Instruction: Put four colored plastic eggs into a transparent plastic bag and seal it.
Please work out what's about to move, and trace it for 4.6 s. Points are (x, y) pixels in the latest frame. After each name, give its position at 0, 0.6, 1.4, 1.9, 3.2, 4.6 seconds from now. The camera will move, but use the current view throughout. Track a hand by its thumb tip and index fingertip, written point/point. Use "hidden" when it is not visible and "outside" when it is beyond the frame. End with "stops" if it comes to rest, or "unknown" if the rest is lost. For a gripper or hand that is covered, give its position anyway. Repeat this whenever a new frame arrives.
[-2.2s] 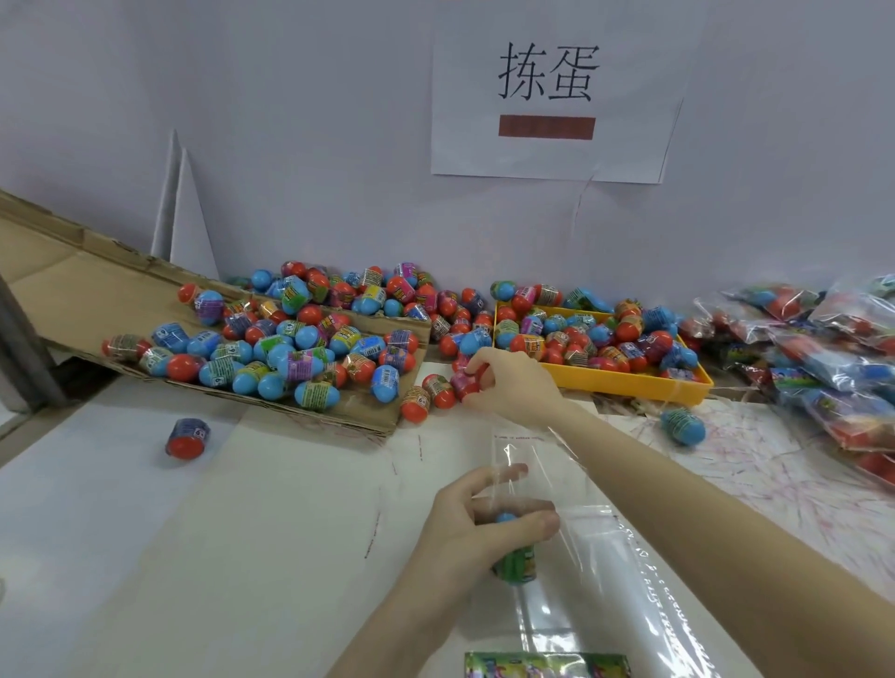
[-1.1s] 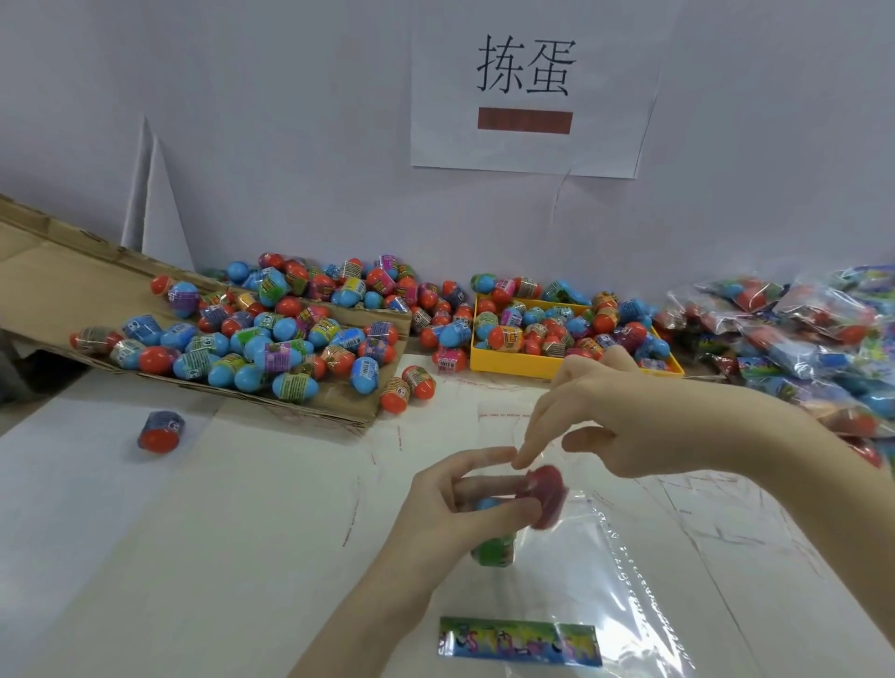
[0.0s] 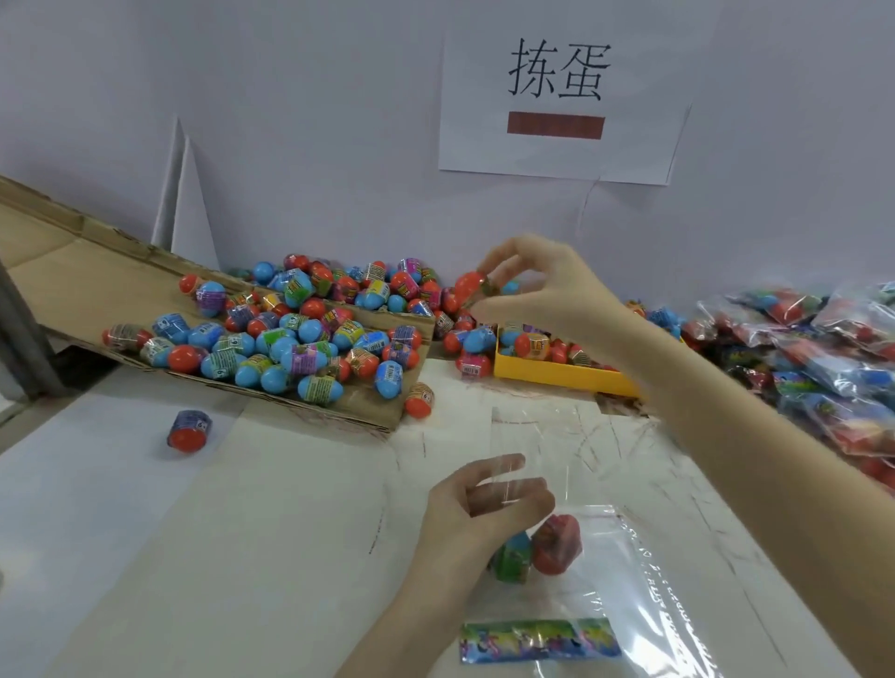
clear plastic bag with colorful header: (538, 545) (545, 543) (544, 550) (541, 549) (537, 568) (535, 565)
blue egg with green label: (512, 555) (519, 554) (518, 574) (512, 573) (508, 581) (505, 582)
red egg with pink label: (557, 544) (563, 542) (561, 558) (556, 562) (561, 588) (556, 585)
red egg with brown label: (473, 289) (539, 436) (517, 488) (512, 483) (522, 512) (530, 529)
red egg with tan label: (420, 401) (420, 401) (420, 401) (452, 326) (568, 528) (565, 524)
left hand: (560, 501)/(532, 456) (558, 514)/(542, 458) (552, 504)/(537, 462) (558, 514)/(541, 474) (552, 526)/(565, 474) (522, 467)/(534, 451)
right hand: (464, 309)/(471, 277) (530, 441)/(489, 416) (431, 335)/(439, 345) (442, 342)/(437, 319) (534, 432)/(520, 398) (503, 447)/(506, 442)

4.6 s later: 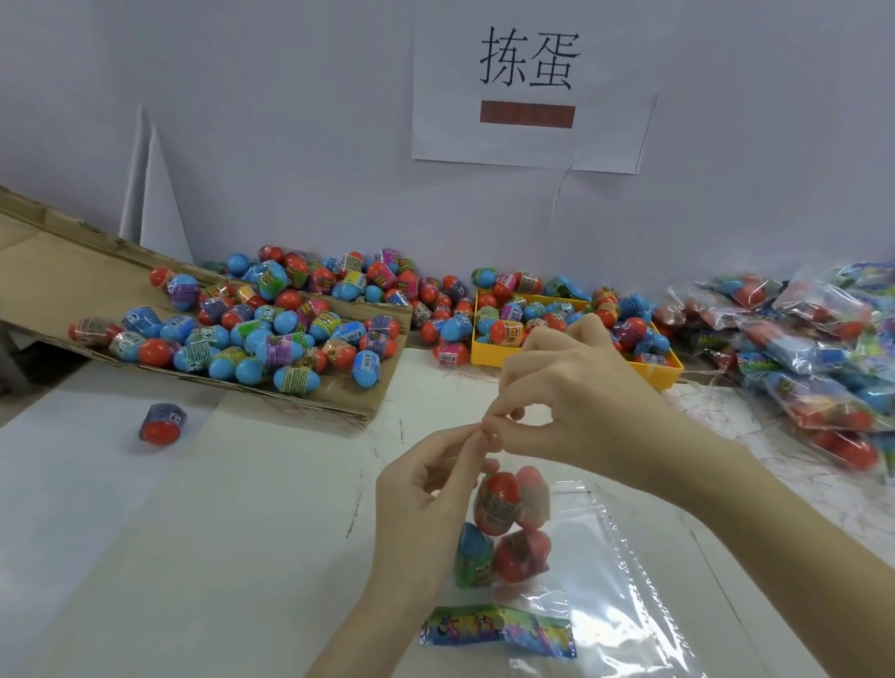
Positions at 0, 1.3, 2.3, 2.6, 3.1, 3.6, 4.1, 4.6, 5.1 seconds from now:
clear plastic bag with colorful header: (503, 538) (515, 532) (516, 536) (515, 534) (517, 530) (523, 536) (520, 547) (526, 567) (519, 575)
blue egg with green label: (474, 555) (487, 554) (486, 557) (487, 553) (487, 546) (493, 550) (485, 560) (492, 580) (483, 575)
red egg with pink label: (522, 555) (536, 545) (537, 553) (538, 551) (540, 549) (544, 549) (539, 563) (546, 579) (542, 582)
red egg with brown label: (496, 503) (507, 502) (507, 507) (511, 507) (515, 501) (509, 497) (504, 506) (509, 521) (505, 518)
red egg with tan label: (531, 498) (542, 490) (546, 496) (550, 495) (554, 494) (553, 493) (549, 507) (553, 521) (552, 522)
thin adhesive backing strip: (492, 424) (673, 376) hidden hidden hidden hidden hidden hidden hidden
left hand: (490, 445)/(502, 430) (464, 431)/(485, 424) (465, 429)/(488, 425) (469, 430)/(491, 426) (478, 434)/(499, 417) (500, 459)/(505, 452) (491, 469)/(506, 493) (485, 520)/(493, 469) (464, 501)/(486, 460)
right hand: (473, 428)/(477, 423) (747, 361)/(669, 371) (708, 258)/(618, 317) (653, 359)/(652, 301) (557, 487)/(531, 444) (569, 457)/(535, 449) (566, 474)/(554, 469) (580, 492)/(564, 466) (574, 495)/(574, 499)

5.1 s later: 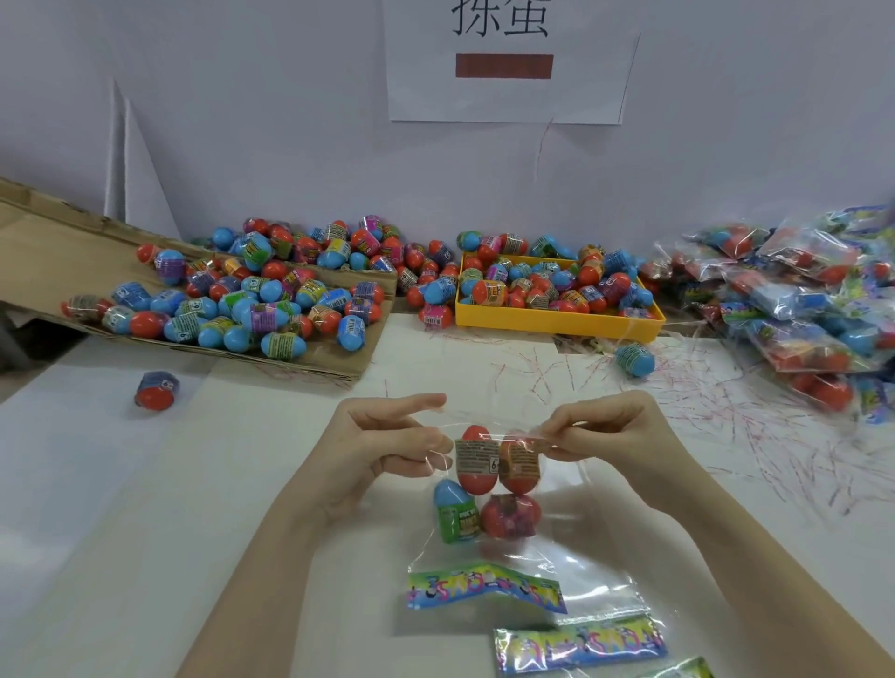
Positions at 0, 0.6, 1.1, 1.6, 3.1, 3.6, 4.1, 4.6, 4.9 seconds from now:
clear plastic bag with colorful header: (489, 510) (486, 519) (474, 517) (483, 505) (737, 294) stops
clear plastic bag with colorful header: hidden hidden hidden hidden (553, 528) (548, 535) (520, 490) (602, 469) (681, 424)
clear plastic bag with colorful header: hidden hidden hidden hidden hidden (550, 570) (543, 520) (511, 520) (549, 514)
left hand: (437, 446)/(456, 407) (448, 446)/(449, 446) (451, 456)/(447, 440) (442, 436)/(438, 395) (425, 396)/(421, 370) (401, 374)/(392, 417) (500, 419)/(522, 441) (512, 475)/(508, 490) (536, 463)/(443, 373)
right hand: (546, 439)/(541, 440) (549, 448)/(530, 443) (525, 424)/(508, 395) (526, 455)/(499, 434) (588, 332)/(562, 335) (514, 539)/(516, 522) (540, 491)/(528, 413) (620, 419)/(608, 395) (662, 352)/(668, 323)

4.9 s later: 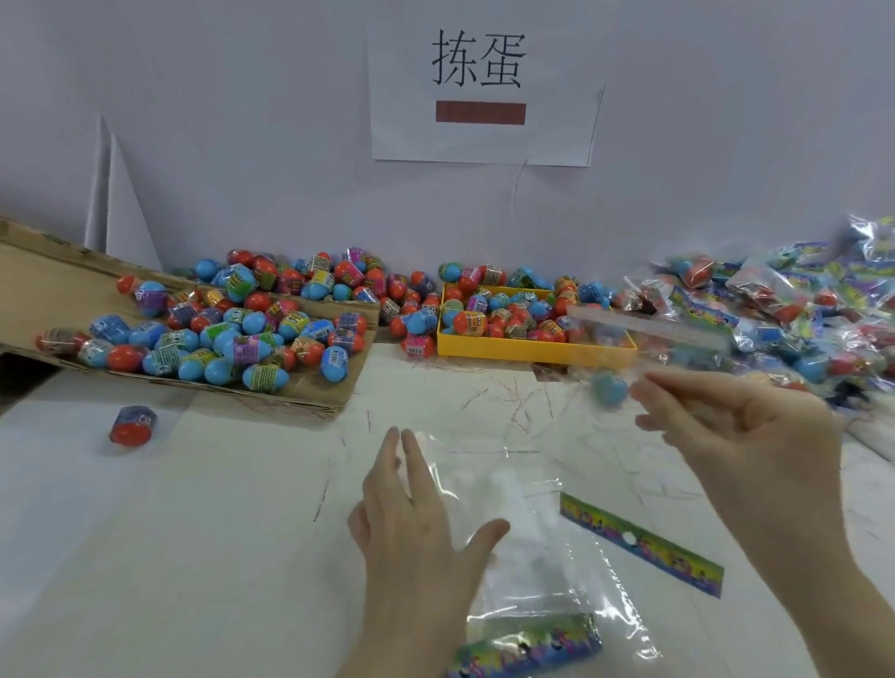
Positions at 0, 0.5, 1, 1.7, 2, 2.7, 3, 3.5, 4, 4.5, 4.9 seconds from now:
clear plastic bag with colorful header: (646, 454) (499, 497) (512, 487) (456, 460) (448, 466) (472, 492) (477, 492) (485, 497) (497, 498) (481, 482) (481, 487)
red egg with orange label: hidden hidden hidden (560, 294) (561, 276) (494, 393) (484, 405) (471, 429) (465, 473) (452, 468) (456, 473)
left hand: (515, 493)/(425, 405) (470, 413)/(519, 409) (506, 428)/(519, 427) (478, 452)/(458, 445) (478, 450)/(457, 443) (513, 472)/(487, 448) (507, 468)/(494, 434) (512, 467)/(502, 426) (496, 471)/(494, 436) (485, 460)/(478, 425) (487, 451)/(475, 410)
right hand: (628, 386)/(632, 358) (492, 538)/(484, 382) (539, 418)/(521, 409) (530, 294)/(552, 295) (545, 276)/(561, 251) (495, 391)/(437, 355) (480, 406)/(452, 386) (447, 423)/(456, 405) (461, 489)/(441, 470) (456, 321)/(457, 303) (469, 372)/(457, 304)

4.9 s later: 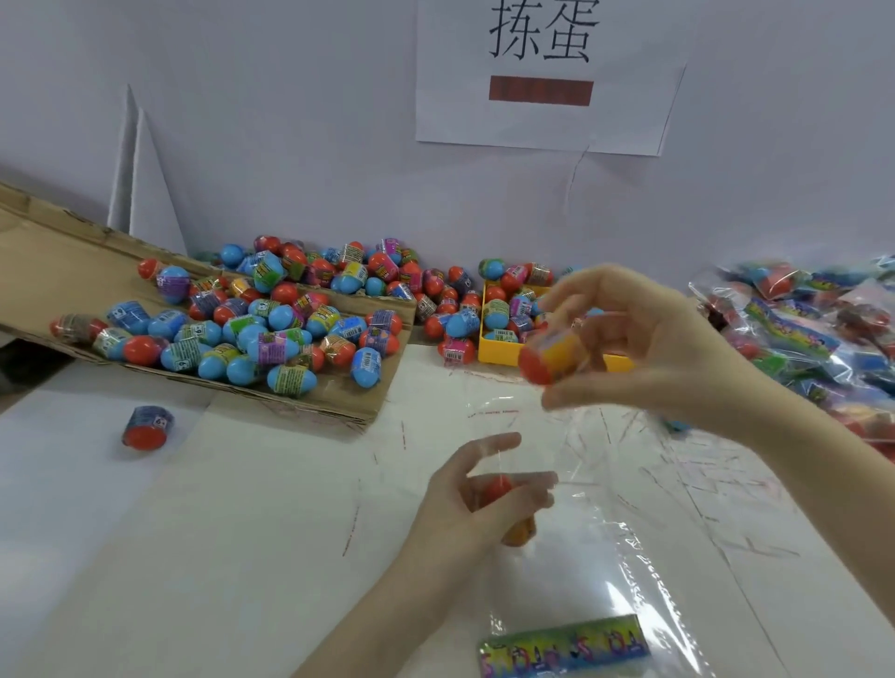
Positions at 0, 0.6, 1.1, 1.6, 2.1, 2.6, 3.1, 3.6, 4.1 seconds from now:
clear plastic bag with colorful header: (545, 538) (556, 544) (541, 562) (537, 553) (528, 543) (528, 532) (533, 536) (533, 540) (522, 537)
red egg with orange label: (510, 513) (520, 533) (513, 548) (508, 543) (502, 554) (501, 549) (503, 548) (507, 561) (496, 554)
red egg with orange label: (554, 355) (536, 408) (564, 464) (559, 502) (551, 557) (550, 547) (552, 544) (555, 554) (546, 547)
blue egg with dark green label: hidden hidden hidden hidden hidden (517, 311) (525, 415) (506, 477) (498, 485)
left hand: (549, 489)/(532, 437) (564, 511)/(554, 456) (556, 495)/(557, 446) (542, 477)/(541, 438) (543, 477)/(537, 444) (546, 478)/(536, 437) (542, 467)/(537, 439) (549, 472)/(549, 453) (562, 469)/(536, 441)
right hand: (551, 407)/(534, 318) (533, 434)/(495, 387) (563, 487)/(510, 447) (556, 504)/(521, 479) (510, 299)/(504, 304) (502, 312)/(505, 291) (516, 426)/(510, 391) (508, 450)/(486, 452) (515, 336)/(502, 325)

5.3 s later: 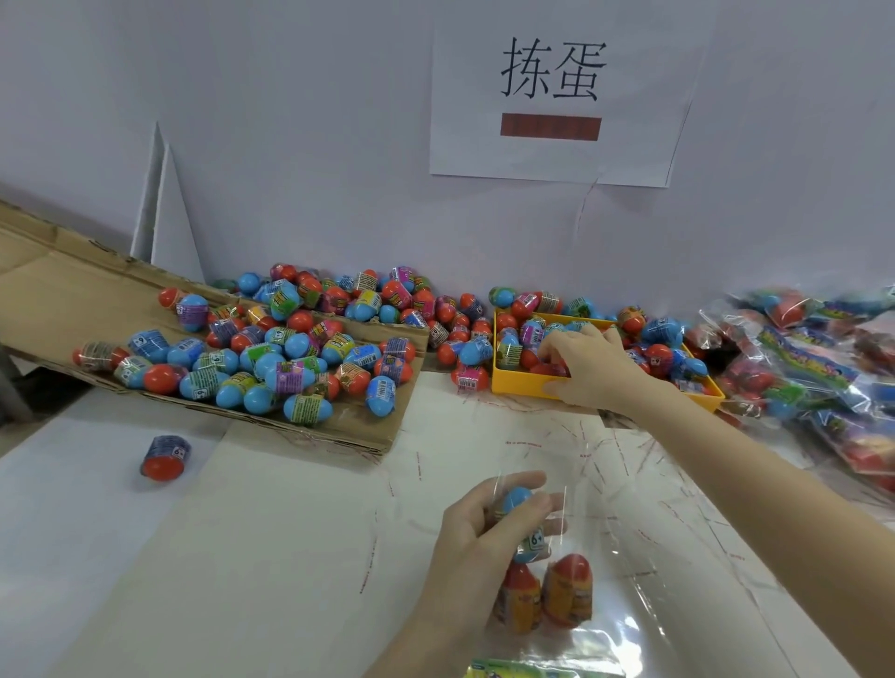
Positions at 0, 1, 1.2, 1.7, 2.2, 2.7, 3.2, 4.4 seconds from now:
red egg with orange label: (519, 598) (517, 598) (518, 595) (517, 598) (525, 604) (520, 609) (521, 616) (527, 635)
red egg with orange label: (568, 590) (567, 591) (567, 590) (568, 592) (577, 600) (575, 618) (577, 628) (581, 635)
blue egg with dark green label: (522, 524) (522, 525) (523, 523) (522, 524) (530, 533) (540, 545) (540, 556) (538, 571)
red egg with purple label: (547, 369) (547, 369) (541, 366) (561, 363) (570, 465) (597, 535) (598, 555) (586, 556)
left hand: (552, 493)/(552, 476) (559, 513)/(559, 481) (561, 515)/(561, 481) (561, 513)/(560, 479) (601, 529)/(581, 498) (554, 505)/(563, 481) (546, 508)/(577, 506) (531, 464)/(558, 490)
right hand: (537, 375)/(533, 349) (516, 390)/(521, 343) (524, 383)/(521, 352) (545, 375)/(538, 345) (565, 478)/(538, 453) (562, 527)/(549, 516) (552, 457)/(534, 406) (514, 445)/(490, 449)

